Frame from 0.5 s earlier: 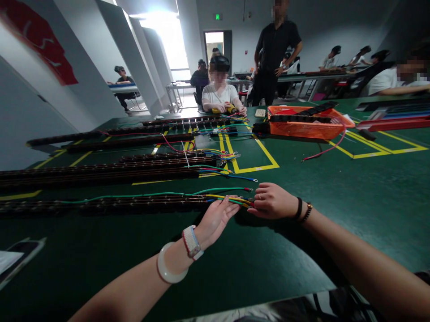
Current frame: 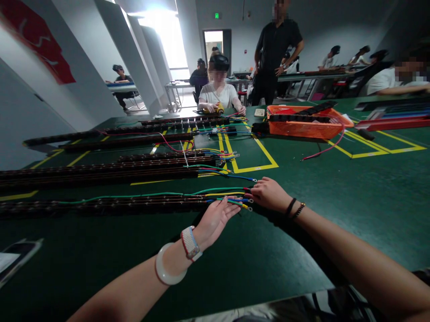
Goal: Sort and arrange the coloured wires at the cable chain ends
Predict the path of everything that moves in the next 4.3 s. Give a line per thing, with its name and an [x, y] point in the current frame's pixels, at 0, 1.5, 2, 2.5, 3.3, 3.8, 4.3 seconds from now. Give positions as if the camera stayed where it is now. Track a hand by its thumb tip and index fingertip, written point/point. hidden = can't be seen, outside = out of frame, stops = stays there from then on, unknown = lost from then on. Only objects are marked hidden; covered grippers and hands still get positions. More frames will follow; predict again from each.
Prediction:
left hand: [230, 198]/[234, 200] [229, 200]/[238, 206] [230, 199]/[239, 205] [231, 198]/[244, 211] [245, 212]/[245, 241] stops
right hand: [247, 196]/[255, 199] [245, 204]/[250, 205] [248, 203]/[255, 204] [246, 207]/[256, 210] [242, 222]/[249, 223] [246, 216]/[256, 218] [252, 186]/[249, 182]

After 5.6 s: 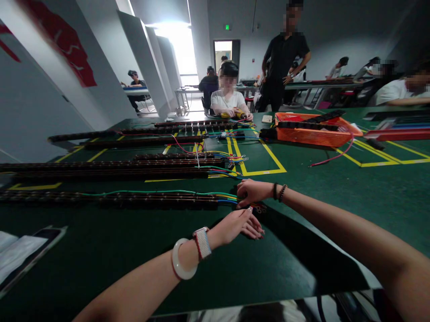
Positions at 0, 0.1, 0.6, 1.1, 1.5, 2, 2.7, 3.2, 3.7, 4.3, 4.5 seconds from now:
long black cable chain with coloured wires: [126, 199] [126, 199] [128, 199] [131, 198] [137, 199] [138, 198] [135, 199] stops
left hand: [254, 206]/[260, 227] [250, 202]/[260, 218] [238, 200]/[242, 199] [239, 198]/[245, 200] [237, 196]/[248, 199] [236, 194]/[248, 199] [240, 197]/[247, 200] stops
right hand: [237, 208]/[247, 201] [238, 205]/[247, 202] [238, 201]/[239, 202] [245, 218]/[240, 204] [261, 226]/[262, 216] [261, 217]/[266, 218] [256, 191]/[263, 191] [255, 193]/[260, 191] [259, 223]/[267, 215] [255, 197]/[263, 200] [255, 197]/[262, 201]

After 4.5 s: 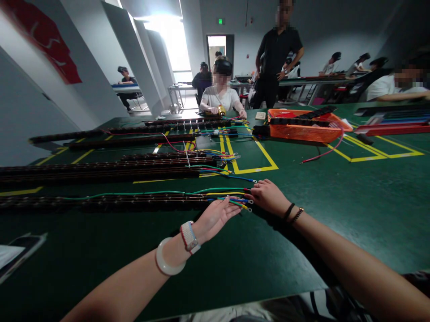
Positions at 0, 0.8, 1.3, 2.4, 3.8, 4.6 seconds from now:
long black cable chain with coloured wires: [117, 202] [115, 202] [116, 202] [116, 202] [117, 202] [107, 203]
left hand: [230, 197]/[237, 198] [231, 198]/[238, 198] [231, 198]/[239, 202] [231, 199]/[238, 205] [245, 214]/[244, 239] [246, 214]/[244, 241]
right hand: [246, 195]/[254, 199] [245, 213]/[253, 209] [245, 198]/[253, 202] [242, 221]/[252, 217] [243, 211]/[250, 213] [222, 207]/[221, 193]

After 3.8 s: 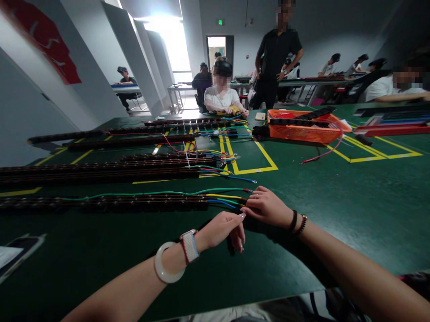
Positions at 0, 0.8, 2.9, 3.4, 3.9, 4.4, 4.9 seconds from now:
long black cable chain with coloured wires: [117, 203] [93, 206] [76, 192] [86, 187] stops
short black cable chain with coloured wires: [167, 157] [167, 157] [167, 157] [167, 157] [161, 145] [149, 125] [168, 113]
right hand: [243, 211]/[250, 214] [222, 208]/[221, 193] [195, 178]/[202, 167] [207, 149]/[209, 143] unknown

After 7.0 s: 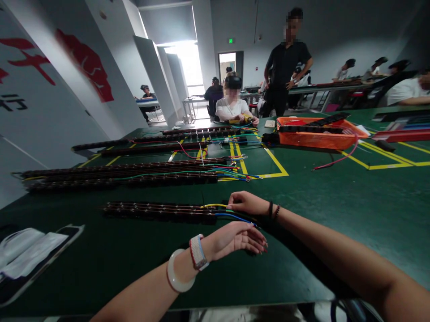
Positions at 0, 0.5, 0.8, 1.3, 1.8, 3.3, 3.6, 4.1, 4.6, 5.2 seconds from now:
left hand: [253, 227]/[265, 243] [249, 224]/[262, 234] [234, 211]/[246, 213] [229, 208]/[233, 208] [228, 205]/[237, 209] [230, 204]/[237, 210] [231, 205]/[238, 209] [231, 204]/[240, 208] [231, 206]/[242, 210] [231, 207]/[242, 214]
right hand: [226, 209]/[229, 210] [227, 219]/[233, 220] [231, 212]/[236, 215] [232, 216]/[229, 212] [243, 218]/[246, 211] [240, 200]/[239, 196] [245, 198]/[247, 199] [246, 219]/[250, 218] [245, 208]/[254, 209] [243, 206]/[253, 206]

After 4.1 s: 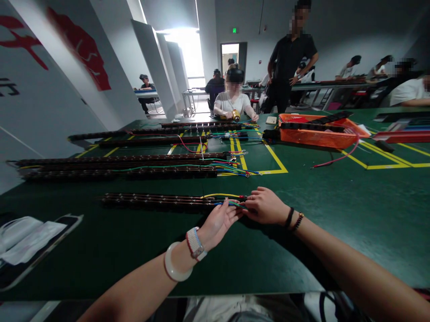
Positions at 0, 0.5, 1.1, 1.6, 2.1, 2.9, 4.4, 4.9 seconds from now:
left hand: [230, 198]/[239, 202] [230, 200]/[241, 204] [230, 200]/[241, 208] [230, 201]/[240, 208] [228, 195]/[238, 201] [226, 195]/[236, 201] [246, 212]/[249, 234] [234, 201]/[245, 207]
right hand: [244, 212]/[248, 212] [244, 202]/[252, 203] [242, 200]/[251, 201] [242, 202]/[247, 200] [241, 215]/[251, 214] [241, 207]/[249, 212] [228, 207]/[230, 197] [228, 202]/[236, 204]

